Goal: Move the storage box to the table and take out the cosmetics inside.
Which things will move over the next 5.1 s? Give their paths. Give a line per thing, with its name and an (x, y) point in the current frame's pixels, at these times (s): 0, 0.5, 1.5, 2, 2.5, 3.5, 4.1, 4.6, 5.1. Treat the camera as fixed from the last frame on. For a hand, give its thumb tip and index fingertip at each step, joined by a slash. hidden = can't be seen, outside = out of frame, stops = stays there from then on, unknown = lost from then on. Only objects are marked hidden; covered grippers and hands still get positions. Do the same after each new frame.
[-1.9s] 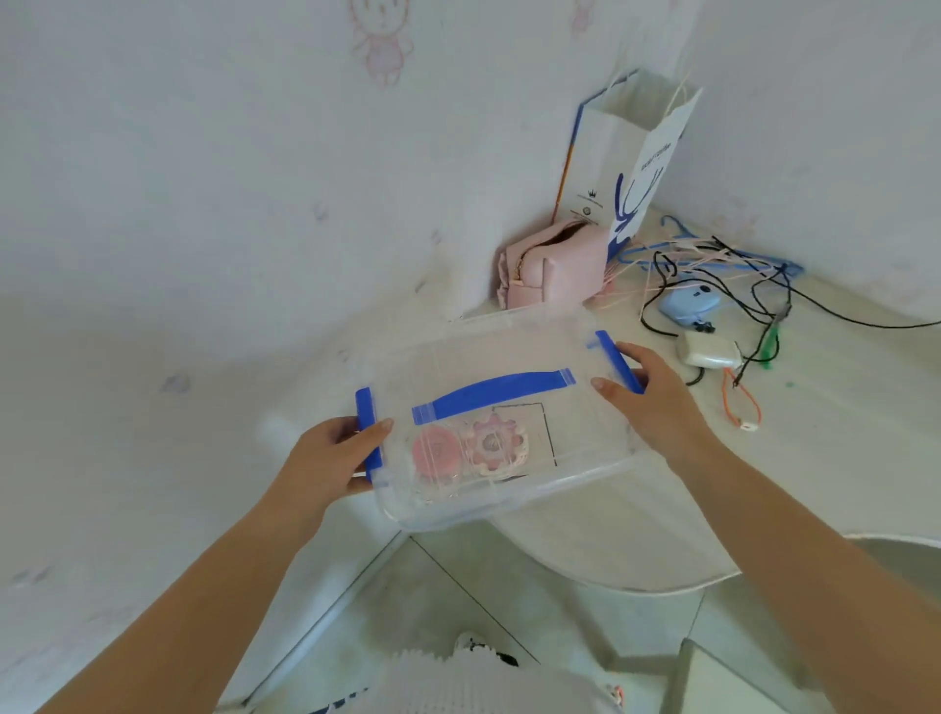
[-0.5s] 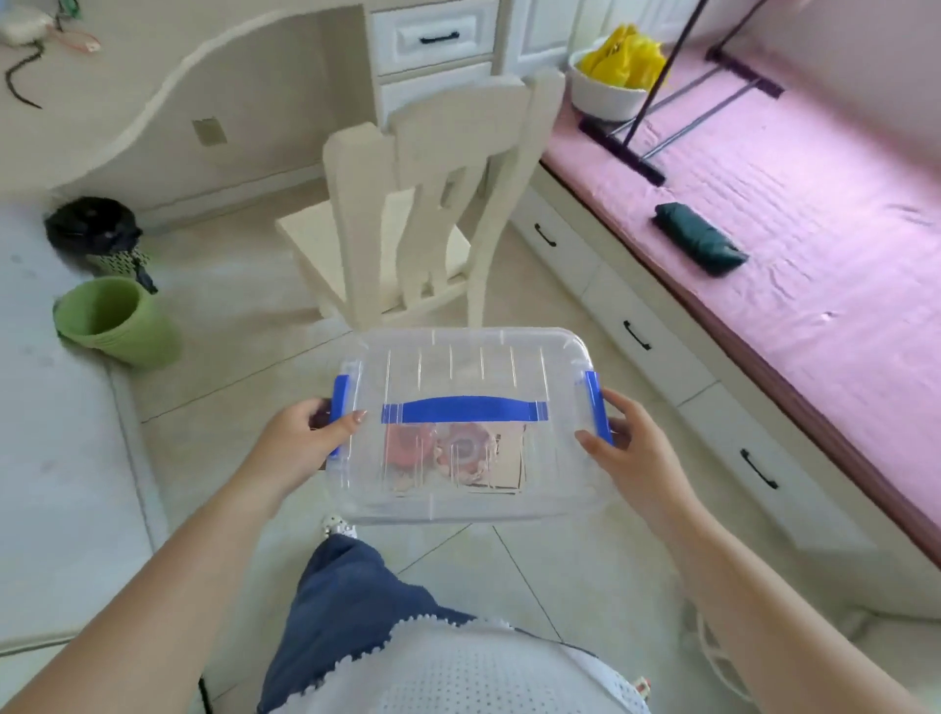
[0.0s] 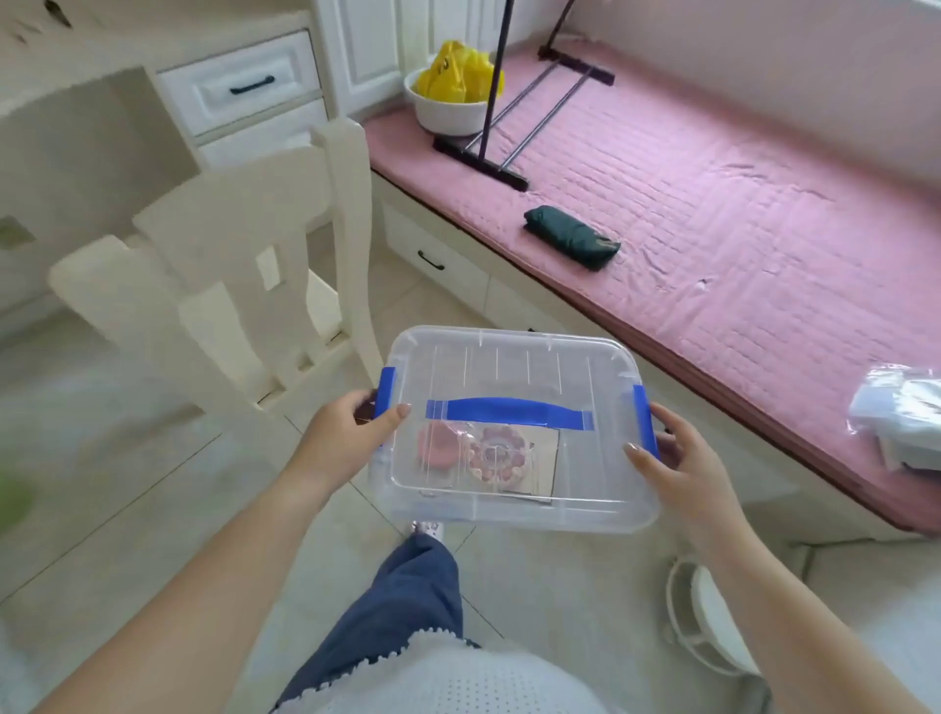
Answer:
clear storage box with blue latches: (510, 442) (530, 226) (439, 69) outside outside outside outside outside outside
clear lid with blue handle: (510, 420) (531, 199) (434, 47) outside outside outside outside outside outside
round pink compact: (440, 446) (474, 237) (404, 103) (283, 25) outside outside stops
round white and pink floral compact: (498, 456) (521, 247) (437, 98) (313, 18) outside outside stops
beige rectangular palette with black border: (531, 461) (548, 261) (455, 93) (330, 11) outside outside stops
left hand: (406, 403)/(401, 404) (452, 177)/(450, 177) (376, 40)/(366, 40) outside outside outside outside outside outside
right hand: (625, 446)/(640, 401) (620, 224)/(639, 195) (490, 39)/(489, 21) outside outside outside outside outside outside

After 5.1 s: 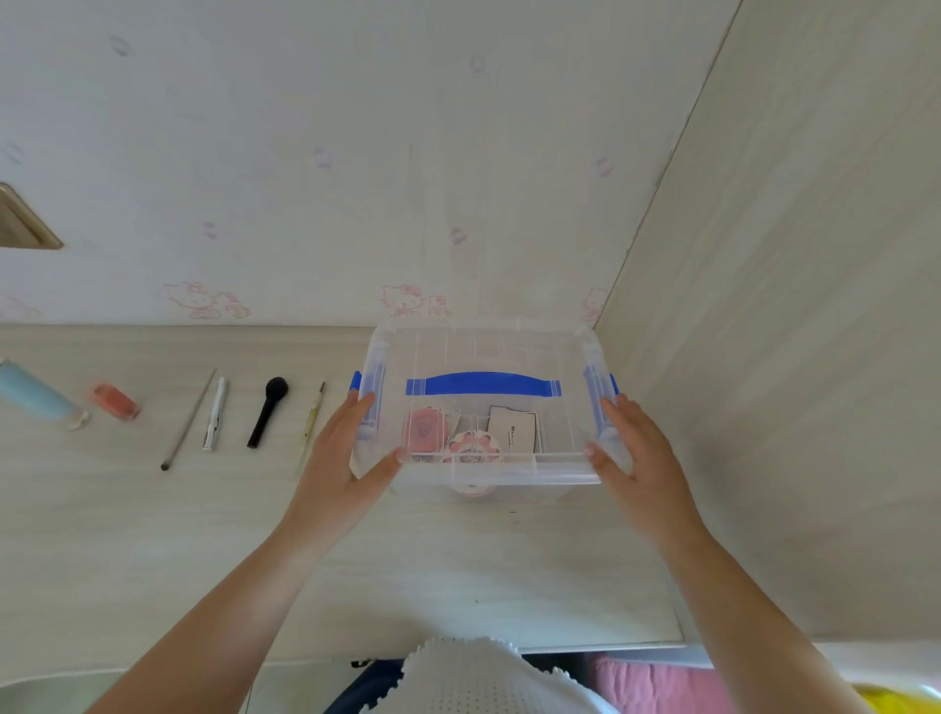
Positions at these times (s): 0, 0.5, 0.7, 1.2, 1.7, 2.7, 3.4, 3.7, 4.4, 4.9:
clear lid with blue handle: (484, 393) (483, 376) (482, 340) (473, 288) (481, 322) stops
round pink compact: (426, 430) (426, 430) (426, 430) (426, 430) (426, 430) (426, 430) (433, 438) (436, 441) (428, 355) (276, 436)
round white and pink floral compact: (473, 458) (473, 458) (473, 458) (473, 458) (473, 458) (473, 458) (471, 459) (471, 460) (498, 345) (384, 391)
left hand: (412, 450)/(376, 390) (408, 445)/(365, 368) (408, 387)/(362, 328) (361, 268)/(359, 277) (405, 294)/(382, 288) (451, 360)/(464, 344) (431, 430)/(436, 413) (432, 429)/(437, 404) (430, 360)/(427, 343) (279, 444)/(279, 425)
right hand: (588, 443)/(603, 395) (566, 455)/(600, 378) (569, 393)/(604, 326) (585, 267)/(597, 266) (550, 278)/(580, 274) (508, 332)/(496, 312) (485, 452)/(483, 447) (480, 447)/(470, 431) (515, 340)/(511, 317) (408, 384)/(403, 367)

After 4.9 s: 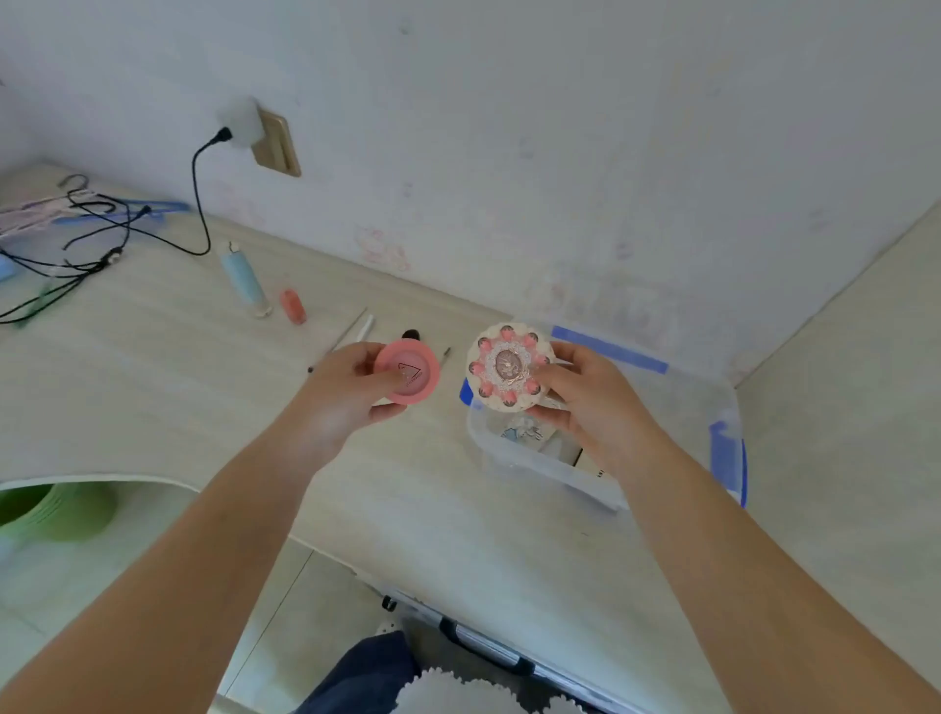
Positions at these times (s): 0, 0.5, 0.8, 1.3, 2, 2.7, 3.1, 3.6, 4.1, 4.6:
round pink compact: (407, 371) (226, 370) (201, 365) (204, 373) (207, 376) (199, 372) stops
round white and pink floral compact: (509, 365) (313, 370) (251, 372) (243, 380) stops
ornate white and blue makeup palette: (528, 433) (528, 433) (528, 433) (528, 433) (528, 433) (528, 433) (528, 433) (528, 433) (520, 440) (528, 452)
left hand: (407, 379)/(411, 363) (217, 370)/(218, 358) (192, 359)/(194, 352) (192, 367)/(200, 353) (198, 387)/(205, 346) (284, 297)/(291, 264) (457, 332)/(468, 306) (589, 381)/(563, 384) (569, 429)/(533, 407) (554, 432)/(548, 420)
right hand: (530, 368)/(529, 351) (335, 367)/(331, 354) (272, 376)/(271, 365) (262, 387)/(266, 369) (243, 390)/(279, 365) (321, 307)/(352, 281) (516, 351)/(538, 319) (611, 393)/(619, 409) (586, 430)/(605, 448) (601, 426)/(614, 441)

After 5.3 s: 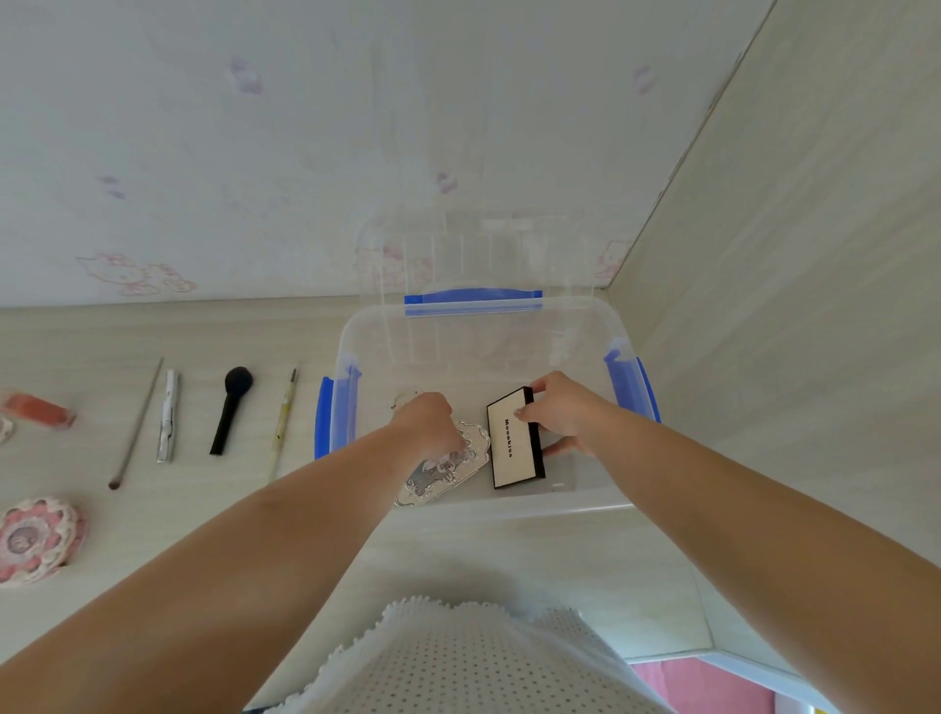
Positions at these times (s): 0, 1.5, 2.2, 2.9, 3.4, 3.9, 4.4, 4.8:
ornate white and blue makeup palette: (443, 465) (452, 410) (62, 431) (141, 569) (146, 540) (144, 539) (144, 541) (127, 558)
beige rectangular palette with black border: (515, 437) (528, 370) (200, 415) (238, 550) (225, 536) (233, 529) (222, 540) (222, 548)
left hand: (455, 442)/(446, 411) (466, 372)/(458, 362) (50, 389)/(65, 388) (135, 535)/(143, 531) (172, 537)/(148, 475) (171, 535)/(148, 470) (172, 538)/(148, 479) (159, 485)/(160, 443)
right hand: (514, 413)/(526, 392) (543, 342)/(532, 315) (210, 374)/(198, 343) (254, 522)/(255, 499) (206, 548)/(248, 471) (217, 537)/(261, 465) (215, 545)/(255, 473) (175, 499)/(209, 451)

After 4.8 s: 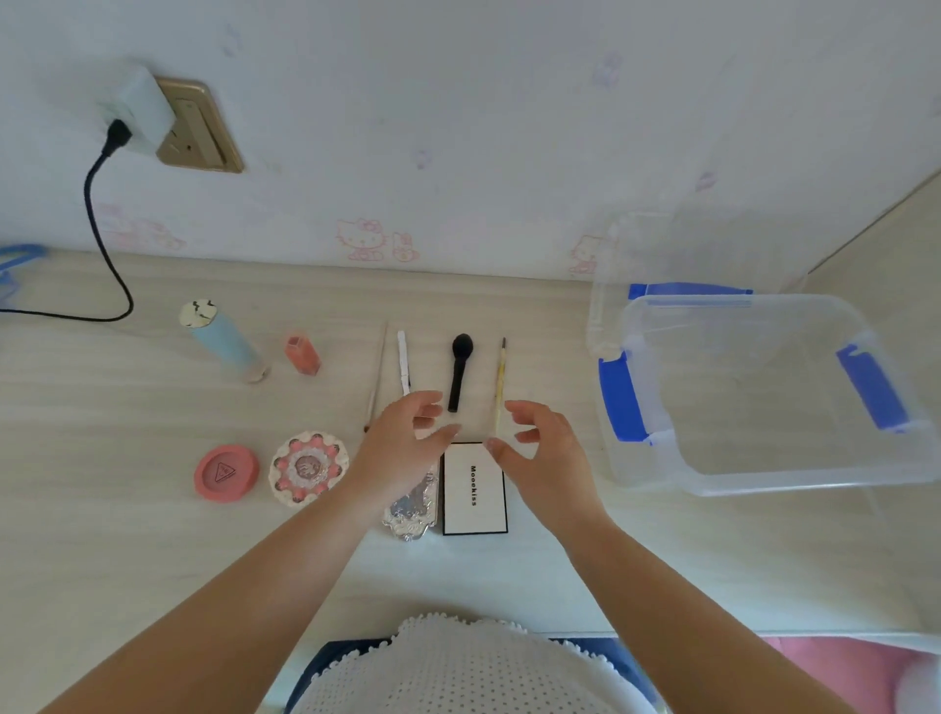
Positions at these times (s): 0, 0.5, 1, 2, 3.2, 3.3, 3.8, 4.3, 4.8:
clear lid with blue handle: (691, 286) (691, 286) (695, 285) (782, 257) (769, 385) (768, 381) (744, 376) stops
left hand: (457, 424)/(441, 390) (607, 287)/(602, 272) (652, 262)/(586, 236) (731, 285)/(665, 207) (769, 511)/(712, 433) (752, 475)/(693, 411) (676, 402)/(644, 372) (668, 397)/(635, 360) (675, 391)/(625, 350)
right hand: (488, 437)/(506, 398) (701, 283)/(709, 260) (805, 257)/(832, 230) (924, 280)/outside (868, 480)/outside (900, 447)/outside (899, 393)/(896, 374) (904, 390)/(905, 368) (901, 387)/(906, 362)

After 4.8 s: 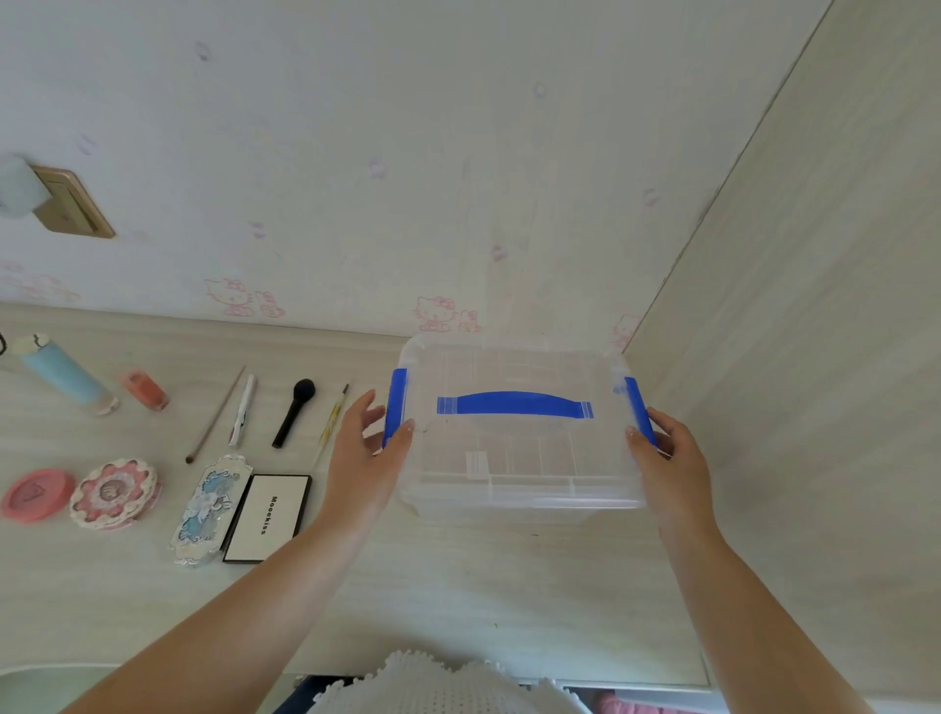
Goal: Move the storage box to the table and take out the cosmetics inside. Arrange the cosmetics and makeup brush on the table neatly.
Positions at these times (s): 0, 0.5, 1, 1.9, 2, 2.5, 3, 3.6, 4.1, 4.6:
clear storage box with blue latches: (516, 443) (508, 423) (408, 125) hidden hidden hidden hidden hidden hidden hidden
clear lid with blue handle: (516, 412) (505, 359) outside hidden hidden hidden hidden hidden hidden hidden
left hand: (408, 418)/(378, 384) (398, 380)/(366, 338) (124, 3)/outside unknown
right hand: (631, 425)/(646, 405) (632, 390)/(664, 360) (618, 180)/outside unknown

